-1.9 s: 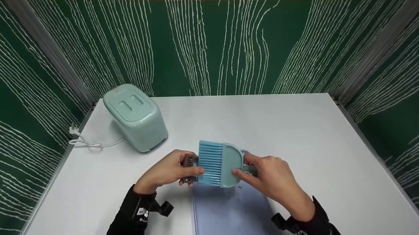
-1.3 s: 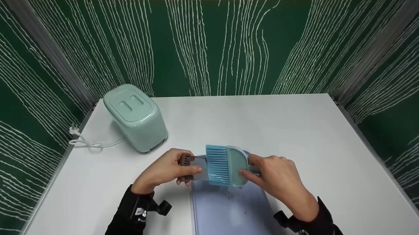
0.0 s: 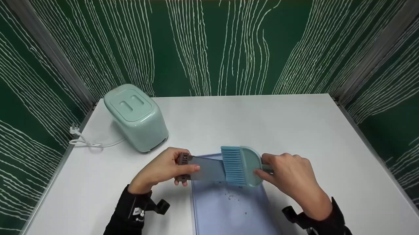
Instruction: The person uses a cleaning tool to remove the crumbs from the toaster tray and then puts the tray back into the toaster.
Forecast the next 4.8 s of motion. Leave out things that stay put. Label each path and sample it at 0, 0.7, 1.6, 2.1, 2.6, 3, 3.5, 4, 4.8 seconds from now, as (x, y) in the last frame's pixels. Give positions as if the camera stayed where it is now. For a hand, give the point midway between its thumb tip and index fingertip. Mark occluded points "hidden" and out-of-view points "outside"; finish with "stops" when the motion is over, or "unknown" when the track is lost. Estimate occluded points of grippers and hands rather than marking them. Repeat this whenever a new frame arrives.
small blue-green hand brush: (246, 166) (253, 147) (251, 150) (249, 151) (248, 157) (251, 149) (246, 155) (245, 161) (231, 156)
metal toaster crumb tray: (204, 168) (204, 167) (203, 164) (203, 164) (203, 163) (203, 164) (203, 164) (203, 164) (196, 168)
right hand: (269, 169) (277, 156) (277, 158) (275, 160) (275, 164) (276, 158) (274, 163) (272, 168) (257, 163)

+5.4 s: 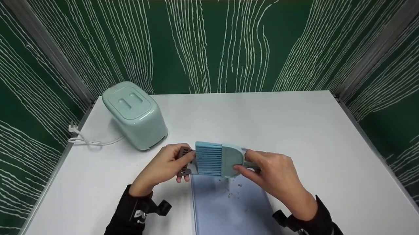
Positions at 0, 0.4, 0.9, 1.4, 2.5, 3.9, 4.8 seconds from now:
small blue-green hand brush: (225, 160) (228, 162) (233, 163) (241, 164) (241, 164) (242, 174) (246, 171)
metal toaster crumb tray: (192, 164) (196, 164) (199, 163) (203, 162) stops
right hand: (252, 166) (256, 167) (263, 167) (272, 167) (277, 159) (276, 169) (280, 166)

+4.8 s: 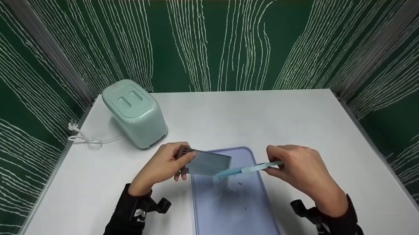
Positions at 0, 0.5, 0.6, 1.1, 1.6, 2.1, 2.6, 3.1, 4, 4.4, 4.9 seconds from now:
small blue-green hand brush: (246, 170) (242, 172) (242, 174) (248, 167) (241, 175) (252, 166) (252, 166) (249, 173) (254, 165) (253, 164) (247, 173)
right hand: (281, 165) (278, 165) (278, 166) (283, 163) (278, 167) (286, 161) (285, 161) (285, 166) (289, 161) (287, 159) (279, 165)

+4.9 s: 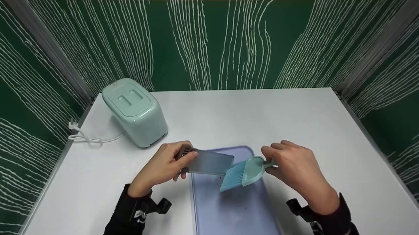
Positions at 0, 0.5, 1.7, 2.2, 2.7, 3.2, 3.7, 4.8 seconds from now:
small blue-green hand brush: (247, 172) (252, 166) (240, 165) (254, 151) (249, 150) (244, 159) (246, 163) (243, 167)
metal toaster crumb tray: (207, 162) (208, 160) (205, 154) stops
left hand: (204, 157) (202, 154) (199, 148) stops
right hand: (279, 164) (283, 162) (270, 162) (282, 151) (277, 148) (272, 157) (274, 164) (272, 165)

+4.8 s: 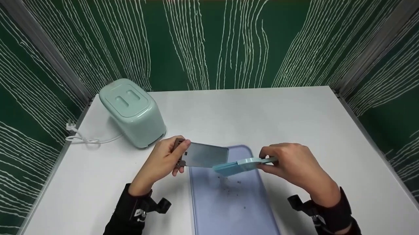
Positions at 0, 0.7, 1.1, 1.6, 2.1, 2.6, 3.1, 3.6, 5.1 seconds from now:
small blue-green hand brush: (242, 166) (263, 145) (272, 136) (281, 132) (286, 137) (288, 144) (288, 147) stops
metal toaster crumb tray: (202, 155) (204, 154) (204, 153) (204, 153) (204, 152) (204, 152) (204, 151) (202, 148) (211, 132)
left hand: (196, 148) (196, 147) (197, 147) (197, 147) (197, 146) (196, 146) (196, 146) (195, 143) (206, 140)
right hand: (270, 163) (284, 154) (293, 147) (302, 143) (305, 145) (309, 152) (307, 156) (306, 156) (262, 148)

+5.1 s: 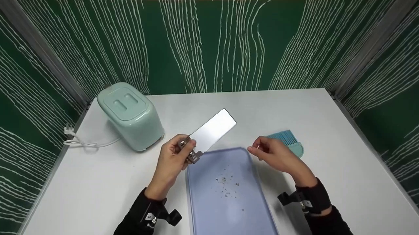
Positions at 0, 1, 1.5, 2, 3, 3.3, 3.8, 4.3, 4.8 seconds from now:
metal toaster crumb tray: (209, 134) (226, 142) (229, 140) (227, 141) (209, 149) (197, 150) (175, 157) (165, 160) (164, 157)
left hand: (204, 142) (229, 164) (231, 163) (220, 149) (152, 116) (150, 118) stops
right hand: (259, 149) (227, 161) (230, 159) (232, 157) (224, 163) (215, 163) (193, 165) (182, 168) (180, 165)

